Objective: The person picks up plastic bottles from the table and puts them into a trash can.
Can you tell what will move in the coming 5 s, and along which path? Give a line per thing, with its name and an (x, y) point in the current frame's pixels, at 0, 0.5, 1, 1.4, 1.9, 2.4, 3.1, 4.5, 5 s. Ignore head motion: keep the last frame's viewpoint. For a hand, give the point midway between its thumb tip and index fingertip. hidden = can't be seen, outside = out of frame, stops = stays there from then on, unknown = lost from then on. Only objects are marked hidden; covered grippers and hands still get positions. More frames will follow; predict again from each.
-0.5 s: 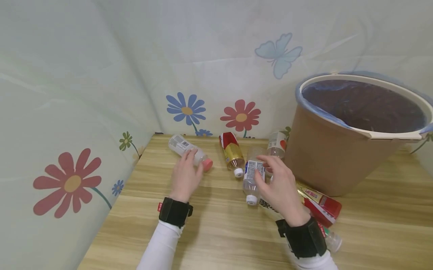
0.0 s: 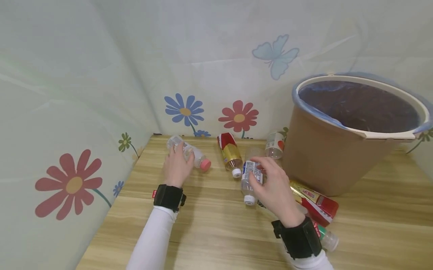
white bottle with pink cap: (187, 152) (188, 152) (188, 152) (190, 154) (200, 166) (206, 165) (205, 165) (247, 166) (248, 170)
left hand: (192, 146) (197, 142) (199, 146) (202, 149) (211, 163) (209, 171) (206, 167) (241, 163) (237, 163)
right hand: (252, 166) (253, 166) (251, 167) (251, 167) (250, 168) (248, 172) (237, 168) (254, 154) (251, 158)

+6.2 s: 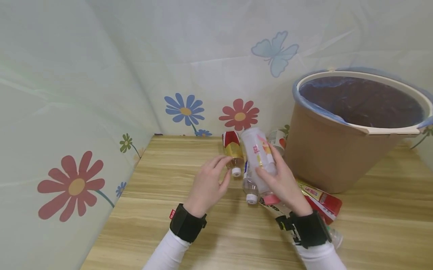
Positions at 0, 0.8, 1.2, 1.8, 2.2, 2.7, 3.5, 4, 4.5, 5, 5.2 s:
white bottle with pink cap: (259, 161) (266, 151) (287, 107) (359, 69) (351, 108) (327, 101) stops
left hand: (234, 163) (245, 168) (256, 166) (254, 166) (250, 164) (242, 160) (229, 159) (228, 157) (240, 150) (244, 152) (242, 156)
right hand: (264, 154) (270, 147) (291, 108) (360, 73) (370, 75) (338, 100) (270, 157) stops

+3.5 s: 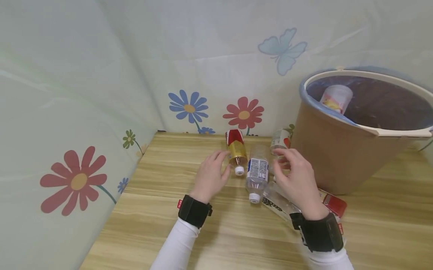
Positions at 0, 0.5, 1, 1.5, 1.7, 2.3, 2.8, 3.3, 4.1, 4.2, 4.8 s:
red and gold bottle: (237, 150) (237, 150) (239, 149) (238, 148) (237, 149) (224, 163) (223, 167) (223, 166) (232, 155) (233, 155) (245, 158)
left hand: (233, 158) (232, 156) (244, 149) (248, 151) (246, 155) (224, 165) (225, 165) (225, 164) (232, 152) (233, 150) (243, 151)
right hand: (275, 157) (273, 158) (277, 157) (276, 157) (277, 157) (268, 161) (246, 171) (241, 172) (255, 159) (257, 158) (258, 152)

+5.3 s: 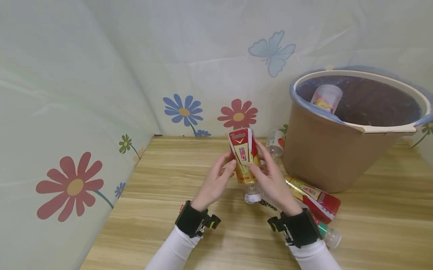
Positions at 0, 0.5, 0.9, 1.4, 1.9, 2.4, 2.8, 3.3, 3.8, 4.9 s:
red and gold bottle: (246, 160) (250, 161) (255, 159) (266, 151) (313, 93) (374, 63) (349, 109) stops
left hand: (238, 156) (240, 158) (239, 157) (239, 156) (251, 153) (249, 154) (249, 154) (245, 158) (251, 167) (263, 180)
right hand: (253, 152) (253, 154) (257, 152) (269, 143) (318, 89) (372, 59) (367, 79) (322, 118) (283, 154) (279, 157)

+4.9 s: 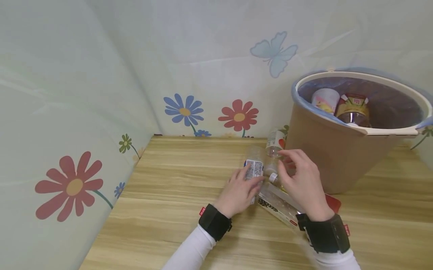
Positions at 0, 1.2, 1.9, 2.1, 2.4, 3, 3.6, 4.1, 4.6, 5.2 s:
clear bottle with blue and white label: (254, 170) (241, 170) (241, 170) (243, 165) (251, 158) (273, 158) (280, 162) (279, 166) (291, 155) (327, 99)
left hand: (263, 180) (247, 175) (244, 167) (243, 163) (245, 154) (257, 154) (258, 157) (252, 156) (255, 159) (262, 163)
right hand: (281, 158) (279, 158) (279, 159) (279, 158) (279, 155) (276, 149) (271, 152) (270, 154) (285, 140) (325, 87)

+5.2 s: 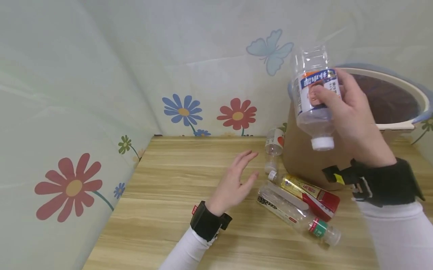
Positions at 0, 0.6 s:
clear bottle with blue and white label: (317, 93) (385, 76)
right hand: (320, 82) (399, 57)

